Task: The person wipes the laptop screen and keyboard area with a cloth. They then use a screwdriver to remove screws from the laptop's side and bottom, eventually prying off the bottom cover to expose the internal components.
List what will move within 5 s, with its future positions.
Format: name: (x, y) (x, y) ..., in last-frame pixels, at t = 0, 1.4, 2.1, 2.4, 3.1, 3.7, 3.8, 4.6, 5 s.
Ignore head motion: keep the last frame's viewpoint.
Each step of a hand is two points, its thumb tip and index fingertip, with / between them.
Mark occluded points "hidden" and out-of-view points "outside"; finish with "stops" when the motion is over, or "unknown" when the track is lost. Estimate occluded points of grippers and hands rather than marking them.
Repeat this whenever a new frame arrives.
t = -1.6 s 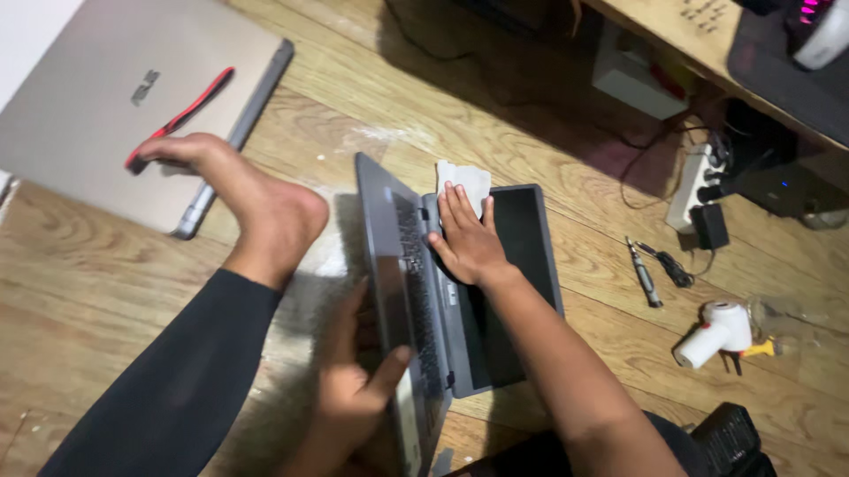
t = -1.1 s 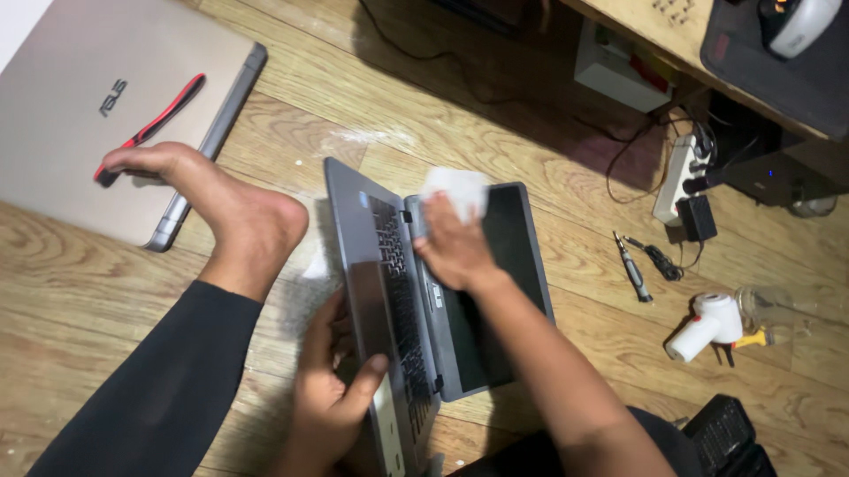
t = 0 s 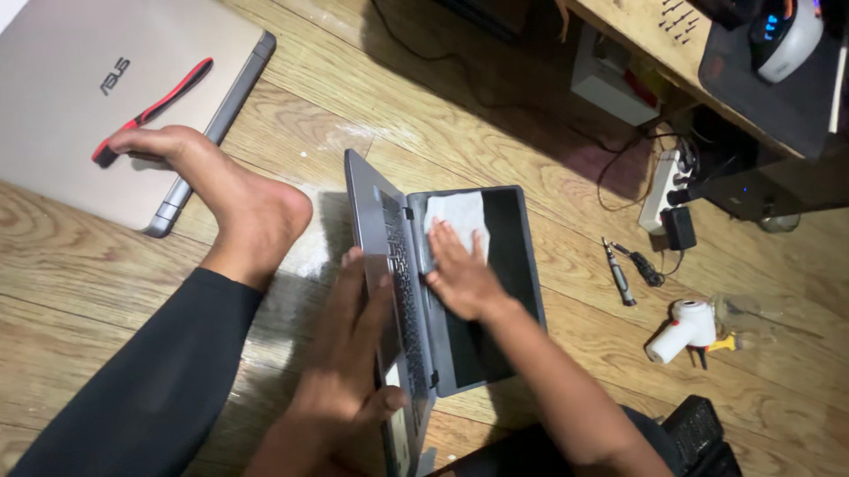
open gray ASUS laptop: (426, 298) (424, 324) (448, 345) (450, 341) (429, 322) (433, 309) (441, 316) (451, 329) (445, 336)
white cleaning wipe: (456, 223) (460, 292) (515, 360) (489, 377) (458, 294) (537, 244) (545, 280) (556, 314) (489, 389)
left hand: (402, 391)/(381, 277) (419, 390)/(405, 278) (425, 393)/(409, 276) (427, 392)/(412, 276) (425, 411)/(405, 296) (419, 391)/(404, 285) (413, 392)/(402, 285) (418, 379)/(407, 284) (410, 388)/(401, 285)
right hand: (435, 271)/(445, 229) (437, 334)/(447, 291) (476, 363)/(494, 340) (453, 399)/(471, 368) (436, 324)/(443, 284) (502, 255)/(522, 234) (503, 283)/(526, 266) (506, 302)/(531, 294) (432, 393)/(454, 362)

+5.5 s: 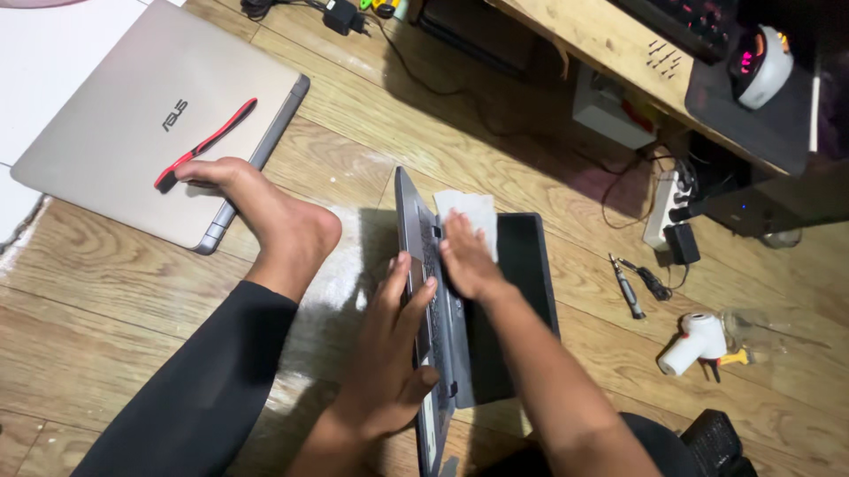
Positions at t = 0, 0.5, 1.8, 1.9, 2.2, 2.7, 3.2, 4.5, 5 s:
open gray ASUS laptop: (450, 313) (475, 332) (513, 338) (508, 334) (526, 329) (554, 331) (547, 326) (588, 343) (555, 332)
white cleaning wipe: (467, 220) (558, 365) (665, 402) stops
left hand: (439, 369)/(429, 279) (414, 345)/(412, 277) (344, 339)/(352, 326) (344, 348)/(353, 337) (372, 384)/(373, 375) (473, 443)/(468, 436) (387, 391)/(375, 392) (398, 347)/(357, 316) (400, 295)/(372, 267)
right hand: (446, 240)/(455, 215) (506, 350)/(538, 346) (613, 359)/(594, 352) (615, 351)/(597, 346) (659, 313)/(639, 308) (567, 362)/(568, 343) (584, 401)/(563, 385) (608, 401)/(615, 373) (623, 366)/(621, 351)

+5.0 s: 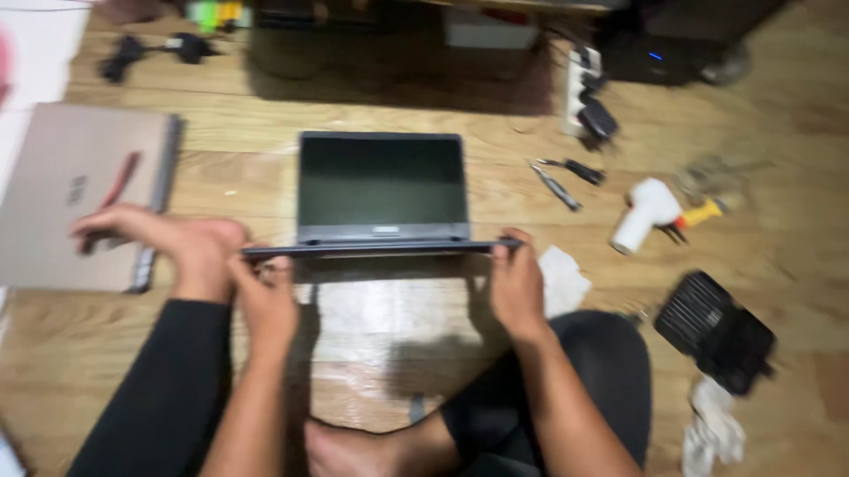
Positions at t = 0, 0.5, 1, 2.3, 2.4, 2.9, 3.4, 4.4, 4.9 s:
open gray ASUS laptop: (385, 238) (399, 234) (506, 161) stops
black screwdriver bit case: (715, 333) (715, 333) (715, 333) (654, 304) (652, 302) (646, 305) stops
left hand: (283, 262)/(257, 249) (365, 290)/(304, 259) (653, 350)/(660, 305) (629, 363)/(646, 341) (629, 362)/(647, 341) (622, 365)/(642, 344) (624, 358)/(643, 341) (631, 359)/(651, 345) (636, 363)/(647, 348)
right hand: (501, 245)/(508, 233) (499, 252)/(516, 228) (645, 309)/(663, 294) (682, 336)/(685, 338) (680, 335)/(684, 336) (678, 335)/(682, 335) (698, 332)/(707, 331) (695, 320)/(699, 320) (690, 315)/(698, 312)

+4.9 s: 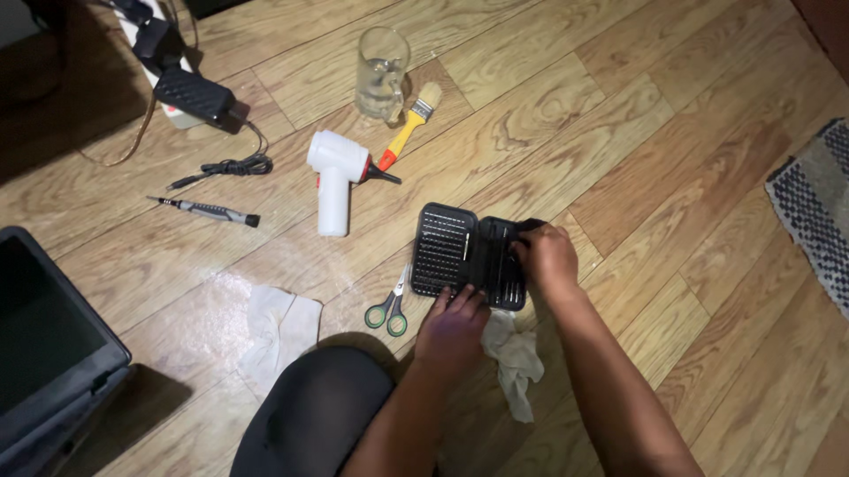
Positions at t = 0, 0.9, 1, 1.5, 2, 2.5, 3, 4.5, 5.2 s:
open gray ASUS laptop: (46, 371) (46, 371) (46, 371) (46, 371) (46, 371) (46, 371) outside (4, 442) (18, 426)
black screwdriver bit case: (470, 257) (471, 253) (471, 252) (500, 233) (500, 233) (500, 233) (500, 233) (500, 233) hidden
small black pry pick: hidden hidden hidden (461, 273) outside outside outside outside outside
left hand: (480, 334)/(486, 310) (482, 327)/(488, 308) (483, 326)/(489, 304) (434, 312)/(419, 274) outside outside outside outside outside
right hand: (515, 245)/(522, 235) (525, 239)/(528, 233) (528, 236)/(532, 231) (468, 280)/(460, 275) outside outside outside outside outside

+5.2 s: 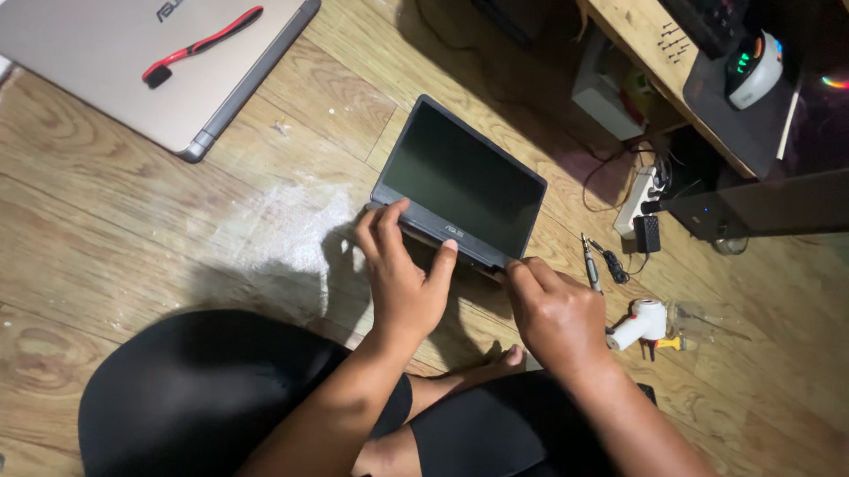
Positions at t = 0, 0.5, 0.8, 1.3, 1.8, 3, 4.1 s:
open gray ASUS laptop: (451, 237) (448, 234) (449, 238) (451, 239) (449, 241) (441, 232) (425, 215)
small black pry pick: (501, 269) (491, 262) (482, 260) (483, 257) (468, 252) (464, 249) (433, 235)
left hand: (450, 247)/(402, 201) (444, 243)/(396, 217) (442, 245)/(399, 217) (437, 245)/(398, 216) (437, 243)/(396, 217) (418, 233)/(396, 214) (418, 232)/(376, 210)
right hand: (506, 278)/(512, 270) (499, 273)/(503, 264) (486, 266)/(494, 260) (489, 267)/(499, 261) (470, 258)/(482, 255) (476, 257)/(485, 256) (445, 249)/(465, 240)

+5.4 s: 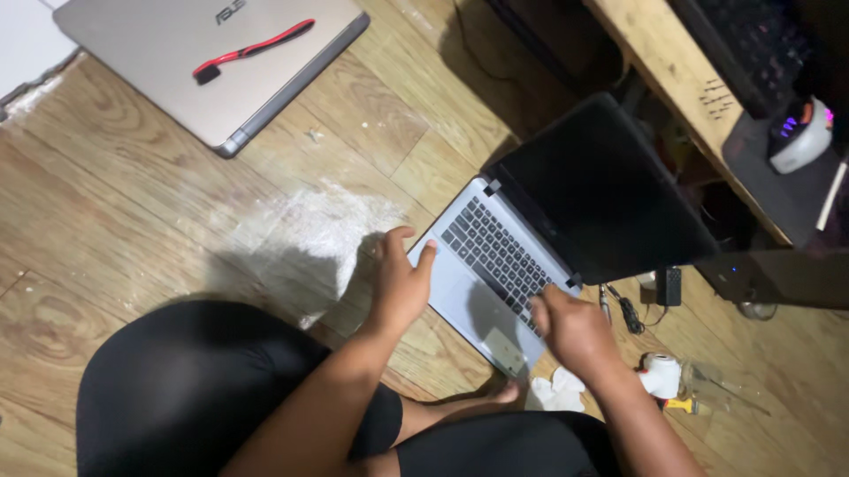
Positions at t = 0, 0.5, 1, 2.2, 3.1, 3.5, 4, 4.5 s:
open gray ASUS laptop: (533, 236) (538, 231) (532, 234) (517, 309) (533, 324) (527, 315) (558, 325) (546, 320)
small black pry pick: hidden hidden hidden hidden hidden hidden (597, 376) (520, 357)
left hand: (433, 248)/(412, 232) (423, 255)/(401, 237) (421, 261)/(408, 251) (490, 373)/(477, 355) (486, 347)/(455, 288) (497, 341)/(456, 275) (502, 343)/(507, 337) (487, 338)/(501, 338)
right hand: (536, 306)/(542, 308) (574, 314)/(563, 314) (569, 296)/(556, 308) (650, 361)/(620, 355) (673, 385)/(650, 389) (646, 367)/(625, 374) (599, 388)/(605, 386) (533, 376)/(540, 369)

